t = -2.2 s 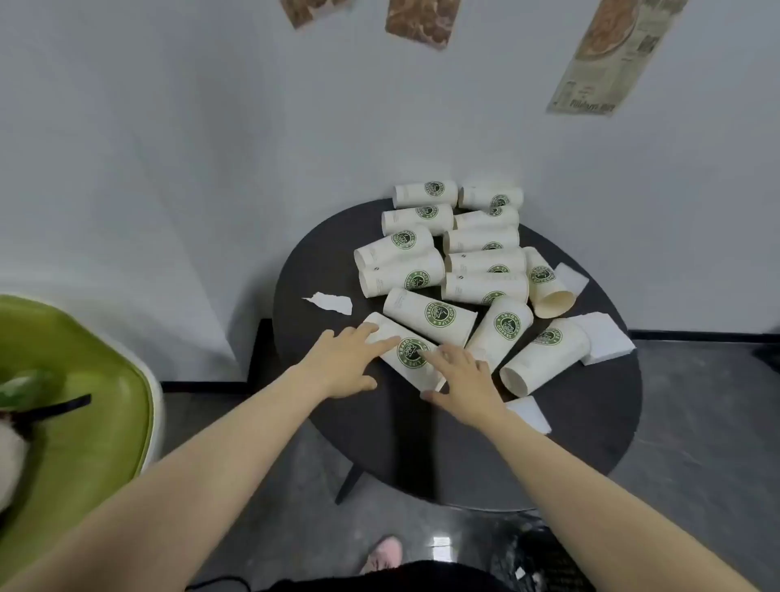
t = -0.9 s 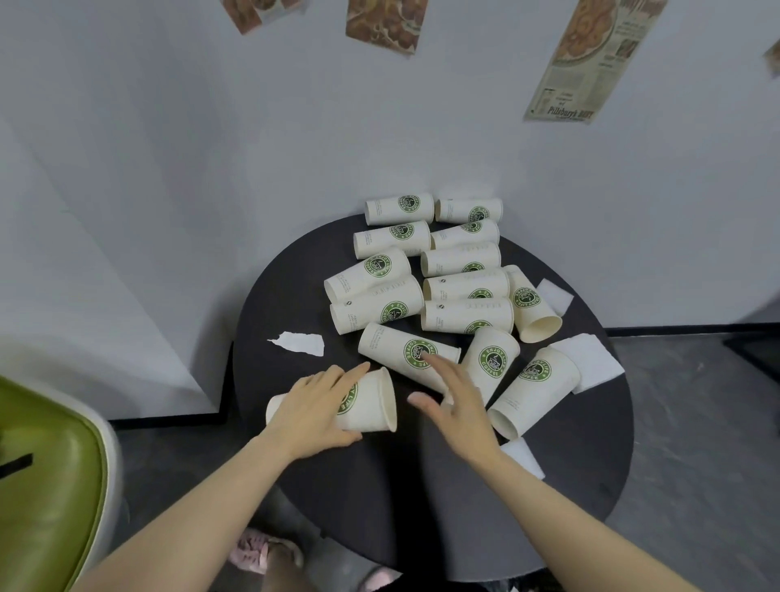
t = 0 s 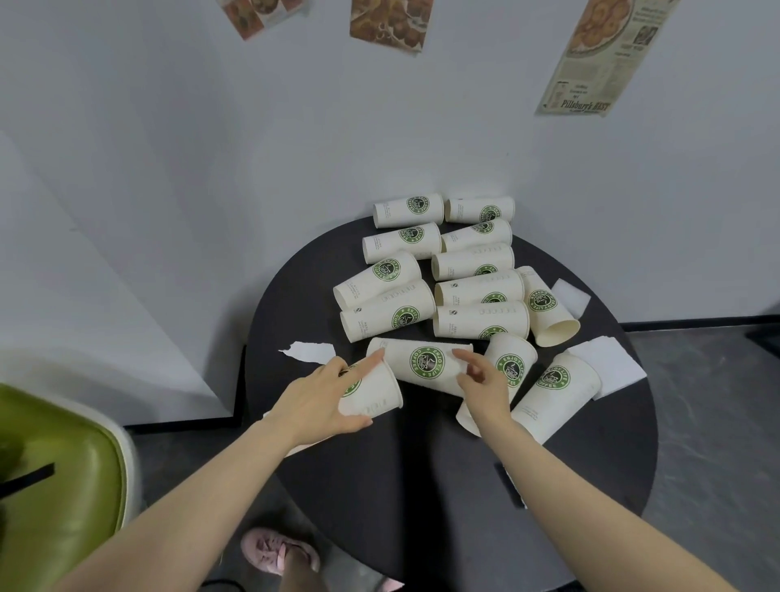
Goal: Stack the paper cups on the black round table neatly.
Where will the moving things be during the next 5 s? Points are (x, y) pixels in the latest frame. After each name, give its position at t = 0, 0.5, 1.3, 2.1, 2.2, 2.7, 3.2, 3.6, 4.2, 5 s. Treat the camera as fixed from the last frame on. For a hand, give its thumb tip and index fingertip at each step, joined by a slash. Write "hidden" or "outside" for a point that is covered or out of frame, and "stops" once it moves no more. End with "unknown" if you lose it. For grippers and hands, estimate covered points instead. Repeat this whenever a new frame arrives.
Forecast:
white paper cup with green logo: (344, 398) (356, 394) (389, 394) (371, 393) (373, 396) (387, 402) (410, 411) (415, 407) (390, 408) (367, 408)
white paper cup with green logo: (420, 365) (461, 351) (446, 371) hidden hidden hidden hidden hidden hidden hidden
white paper cup with green logo: (503, 372) (503, 372) (503, 372) (492, 393) (487, 385) (500, 355) (490, 371) (489, 372) hidden hidden
white paper cup with green logo: (555, 395) (555, 395) (555, 395) (555, 395) (555, 395) (555, 395) (555, 395) (555, 395) (536, 416) (486, 344)
left hand: (373, 415)/(378, 346) (386, 410)/(392, 339) (457, 397)/(450, 312) (427, 384)/(422, 310) (429, 388)/(425, 312) (445, 400)/(444, 323) (474, 406)/(466, 328) (484, 406)/(481, 325) (455, 408)/(455, 329) (428, 394)/(416, 320)
right hand: (463, 380)/(452, 354) (508, 339)/(501, 311) (450, 368)/(445, 343) (513, 366)/(499, 346) (522, 363)/(503, 340) (553, 357)/(551, 320) (520, 369)/(521, 334) (535, 363)/(533, 339) (570, 395)/(561, 376) (545, 341)/(530, 324)

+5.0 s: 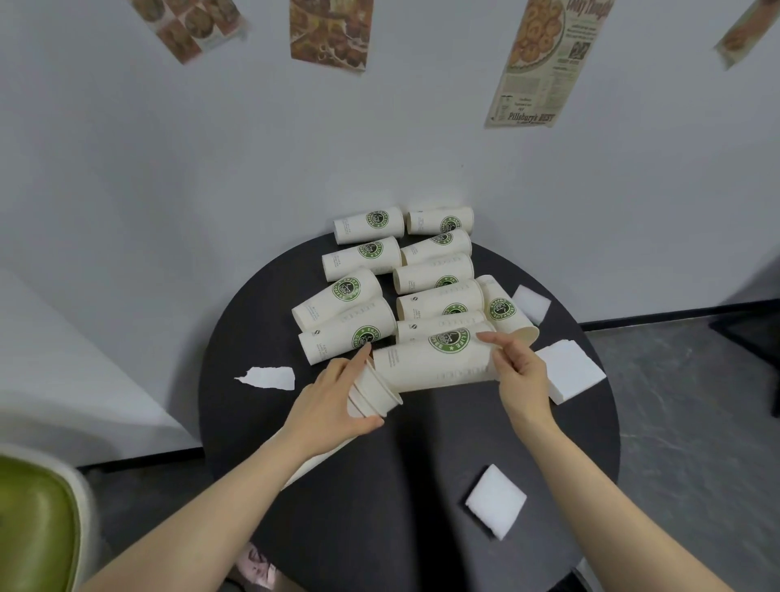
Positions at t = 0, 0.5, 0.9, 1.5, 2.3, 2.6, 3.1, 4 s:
white paper cup with green logo: (319, 435) (304, 433) (286, 441) (241, 410) (279, 430) (301, 433) (312, 417) (309, 409)
white paper cup with green logo: (439, 359) (381, 373) (343, 354) hidden hidden hidden hidden hidden
white paper cup with green logo: (347, 331) (347, 331) (347, 331) (347, 334) (398, 345) (378, 358) hidden hidden
white paper cup with green logo: (439, 325) (439, 325) (439, 325) (439, 325) (439, 325) (439, 325) (440, 329) (460, 340)
left hand: (382, 415)/(367, 339) (388, 414)/(367, 334) (362, 382)/(329, 315) (313, 371)/(296, 305) (364, 396)/(349, 320) (380, 404)/(362, 323) (385, 390)/(372, 314) (388, 395)/(381, 320)
right hand: (496, 352)/(478, 337) (387, 379)/(378, 349) (344, 354)/(334, 335) (379, 328)/(368, 311) (434, 334)/(426, 307) (390, 365)/(383, 333) (461, 336)/(473, 311) (502, 339)/(502, 314)

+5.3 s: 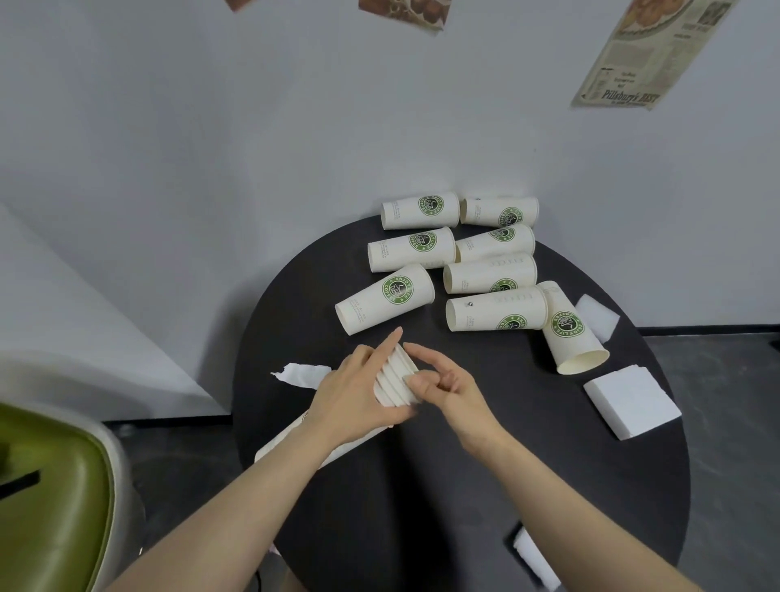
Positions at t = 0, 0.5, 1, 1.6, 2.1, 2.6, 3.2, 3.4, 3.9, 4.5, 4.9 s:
white paper cup with green logo: (311, 439) (296, 411) (297, 403) (322, 458) (329, 458) (321, 413) (330, 390) (327, 392) (324, 398) stops
white paper cup with green logo: (385, 299) (387, 294) (386, 309) (474, 338) (476, 365) (440, 351) hidden hidden hidden hidden hidden
white paper cup with green logo: (496, 310) (496, 310) (496, 310) (496, 310) (496, 310) (496, 310) (496, 310) (496, 309) (477, 325) (498, 355) (474, 357)
left hand: (420, 406)/(398, 323) (377, 353)/(347, 284) (376, 351)/(349, 282) (417, 406)/(394, 329) (439, 423)/(423, 341) (433, 386)/(419, 320) (438, 380)/(434, 321) (437, 379)/(433, 321) (436, 387)/(433, 328) stops
right hand: (409, 379)/(402, 348) (411, 295)/(419, 263) (408, 308)/(412, 269) (516, 339)/(523, 298) (512, 364)/(513, 325) (457, 354)/(454, 323) (508, 318)/(519, 296) (531, 307)/(548, 289) (520, 336)/(526, 309) (548, 356)/(545, 328) (502, 365)/(505, 339)

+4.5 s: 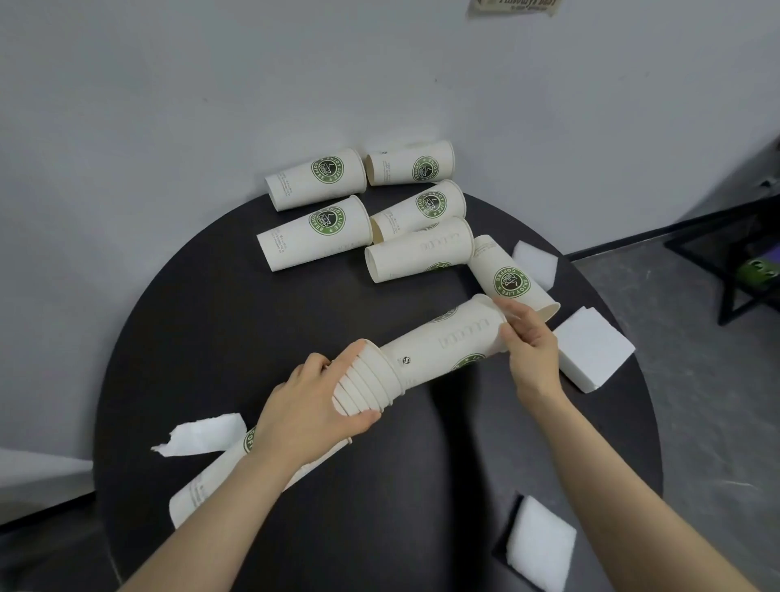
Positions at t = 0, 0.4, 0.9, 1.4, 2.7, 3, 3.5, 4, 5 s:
white paper cup with green logo: (227, 480) (226, 476) (239, 457) (246, 456) (246, 463) (247, 463) (259, 452) (261, 446) (230, 478)
white paper cup with green logo: (445, 341) (418, 349) (409, 373) hidden hidden hidden hidden hidden hidden
white paper cup with green logo: (419, 250) (419, 250) (419, 250) (444, 291) (470, 336) (452, 346) (433, 355) hidden hidden
white paper cup with green logo: (512, 282) (512, 282) (512, 282) (512, 282) (512, 282) (512, 282) (512, 282) (512, 282) (469, 312)
left hand: (379, 408)/(362, 335) (380, 407)/(359, 329) (417, 408)/(401, 316) (420, 384)/(398, 298) (425, 394)/(405, 303) (425, 397)/(409, 307) (437, 397)/(416, 299) (435, 388)/(423, 301) (412, 386)/(387, 297)
right hand: (501, 329)/(492, 298) (452, 354)/(449, 320) (409, 394)/(400, 363) (488, 299)/(503, 267) (519, 326)/(519, 291) (483, 349)/(478, 310) (439, 368)/(434, 324) (519, 336)/(538, 301) (535, 312)/(535, 278)

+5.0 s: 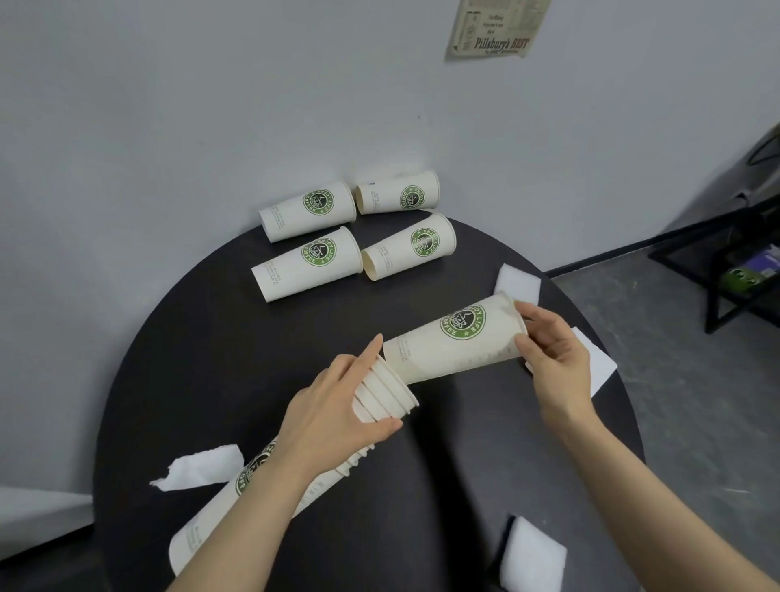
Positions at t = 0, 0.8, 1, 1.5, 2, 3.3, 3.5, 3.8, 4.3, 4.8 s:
white paper cup with green logo: (229, 513) (217, 505) (225, 492) (259, 462) (254, 470) (321, 446) (324, 439) (325, 436) (326, 437) (315, 448)
white paper cup with green logo: (455, 339) (359, 337) (336, 326) hidden hidden hidden hidden hidden hidden hidden
white paper cup with green logo: (308, 264) (308, 264) (308, 264) (308, 264) (307, 268) (370, 311) (368, 313) hidden hidden hidden
white paper cup with green logo: (409, 247) (409, 247) (409, 247) (409, 247) (409, 247) (409, 247) (409, 247) (409, 247) (406, 249) (441, 266)
left hand: (402, 415)/(375, 331) (370, 386)/(333, 309) (352, 367)/(309, 293) (330, 351)/(284, 285) (315, 352)/(265, 284) (382, 355)/(329, 283) (386, 355)/(331, 278) (376, 347)/(344, 282) (383, 353)/(357, 287) (384, 355)/(357, 286)
right hand: (516, 339)/(514, 308) (382, 349)/(366, 323) (355, 342)/(341, 318) (351, 278)/(350, 245) (337, 267)/(338, 236) (386, 328)/(372, 304) (382, 327)/(368, 306) (431, 255)/(432, 226) (441, 254)/(430, 231) (482, 261)/(473, 230)

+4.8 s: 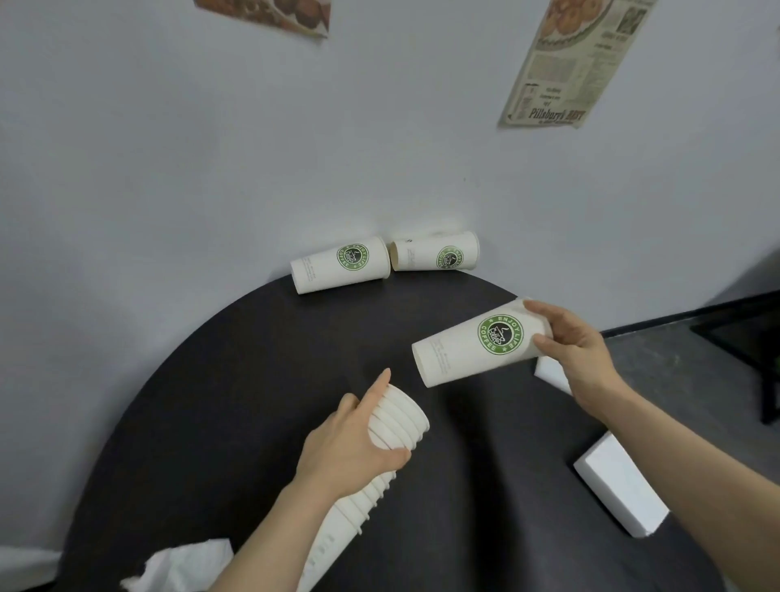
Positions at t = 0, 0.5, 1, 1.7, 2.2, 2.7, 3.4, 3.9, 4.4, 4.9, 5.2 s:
white paper cup with green logo: (319, 549) (314, 574) outside (319, 439) (229, 325) (224, 316) (234, 314) stops
white paper cup with green logo: (483, 342) (443, 373) (376, 393) hidden hidden hidden hidden hidden hidden hidden hidden
white paper cup with green logo: (341, 264) (341, 264) (341, 264) (341, 264) (341, 264) (341, 264) (341, 264) (341, 264) (341, 264) (339, 310) (368, 358)
left hand: (413, 448)/(389, 360) (432, 466)/(396, 347) (383, 433)/(339, 341) (337, 273)/(307, 216) (188, 200)/(171, 148) (161, 190)/(137, 145) (161, 245)/(110, 209) (377, 411)/(349, 368) (372, 409)/(343, 364) (367, 407)/(336, 363) (362, 403)/(323, 360)
right hand: (531, 342)/(524, 307) (476, 364)/(455, 317) (429, 410)/(354, 422) (390, 273)/(365, 259) (199, 211)/(238, 168) (172, 196)/(205, 158) (277, 258)/(308, 214) (393, 311)/(405, 273) (378, 284)/(395, 241) (385, 309)/(384, 268) (414, 332)/(403, 291)

